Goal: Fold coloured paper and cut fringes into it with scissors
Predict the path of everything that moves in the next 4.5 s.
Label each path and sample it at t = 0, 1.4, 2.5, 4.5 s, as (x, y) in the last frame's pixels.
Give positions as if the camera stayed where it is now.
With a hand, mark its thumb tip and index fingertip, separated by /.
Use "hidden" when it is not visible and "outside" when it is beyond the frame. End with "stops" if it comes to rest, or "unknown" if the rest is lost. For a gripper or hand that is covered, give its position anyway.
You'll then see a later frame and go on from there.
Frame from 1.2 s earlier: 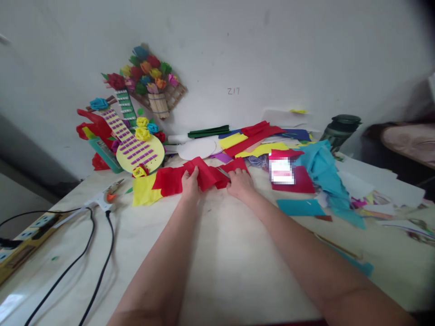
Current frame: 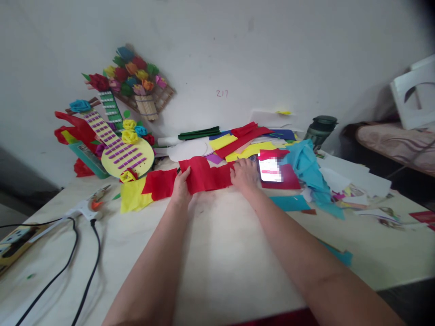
long red paper strip: (219, 177) (206, 194) (210, 195) (211, 198)
small red paper piece: (196, 173) (216, 170) (212, 177) (156, 184)
left hand: (192, 167)/(192, 165) (205, 172)/(203, 169) (202, 170)/(199, 171) (140, 177)/(144, 175)
right hand: (232, 169)/(233, 167) (224, 168)/(225, 170) (222, 166)/(218, 170) (186, 220)/(184, 218)

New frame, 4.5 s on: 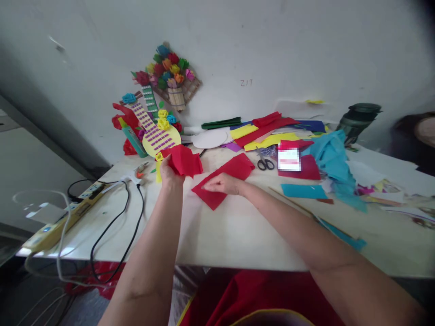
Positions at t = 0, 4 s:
long red paper strip: (228, 175) (225, 188)
small red paper piece: (184, 160) (184, 176)
left hand: (172, 153)/(175, 152) (194, 176)/(195, 174)
right hand: (205, 189)/(204, 188) (213, 169)/(210, 171)

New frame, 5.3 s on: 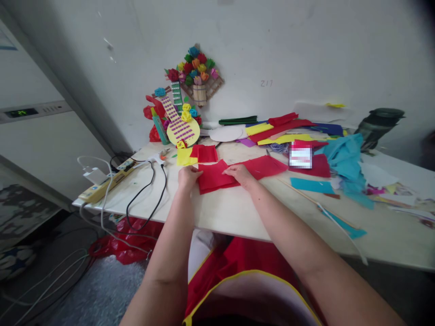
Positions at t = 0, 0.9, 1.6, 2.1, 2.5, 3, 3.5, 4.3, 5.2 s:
left hand: (201, 172)/(198, 172) (201, 176)/(197, 171) (202, 180)/(199, 172) (198, 180)/(199, 173) (223, 177)/(218, 168) (225, 181)/(216, 172) (226, 184)/(219, 174) unknown

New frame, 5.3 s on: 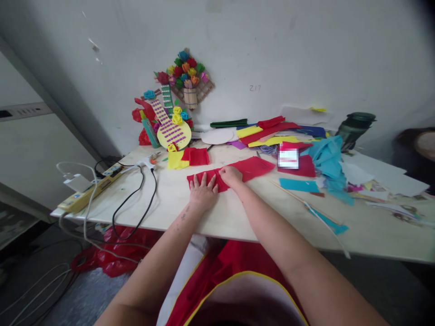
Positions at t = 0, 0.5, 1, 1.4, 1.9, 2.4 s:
right hand: (220, 171)/(220, 174) (218, 173)/(219, 175) (219, 172)/(220, 174) (220, 173)/(221, 174) (222, 170)/(222, 171) (206, 175)/(206, 170)

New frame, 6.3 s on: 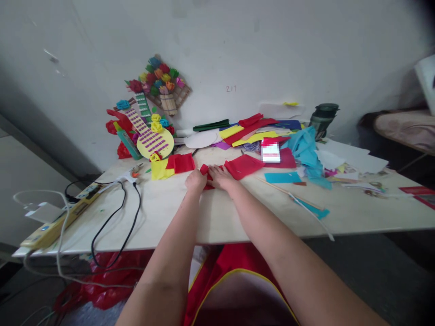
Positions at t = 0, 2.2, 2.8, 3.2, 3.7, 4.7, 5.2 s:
long red paper strip: (231, 169) (231, 171) (230, 170) (223, 171) (219, 171) (214, 169) (213, 169)

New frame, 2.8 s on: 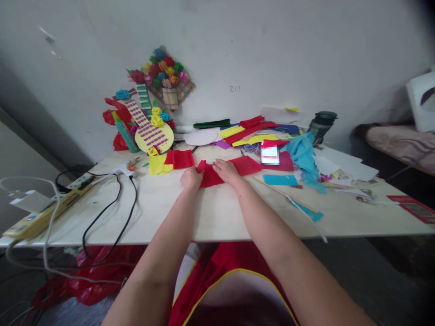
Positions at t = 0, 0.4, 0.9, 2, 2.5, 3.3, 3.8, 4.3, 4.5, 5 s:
long red paper strip: (229, 169) (222, 170) (218, 170) (213, 167) (213, 167) (201, 165) stops
black-handled scissors: hidden hidden hidden (241, 159) (234, 161) (220, 164) (223, 174) (223, 170) (224, 174) (218, 174)
left hand: (203, 170)/(199, 172) (202, 168)/(198, 169) (202, 167)/(198, 170) (200, 165)/(196, 168) (201, 163)/(198, 166) (190, 158)/(188, 159) (184, 157)/(183, 157) stops
right hand: (214, 166)/(212, 163) (244, 163)/(249, 160) (242, 160)/(241, 160) (242, 165)/(245, 161) unknown

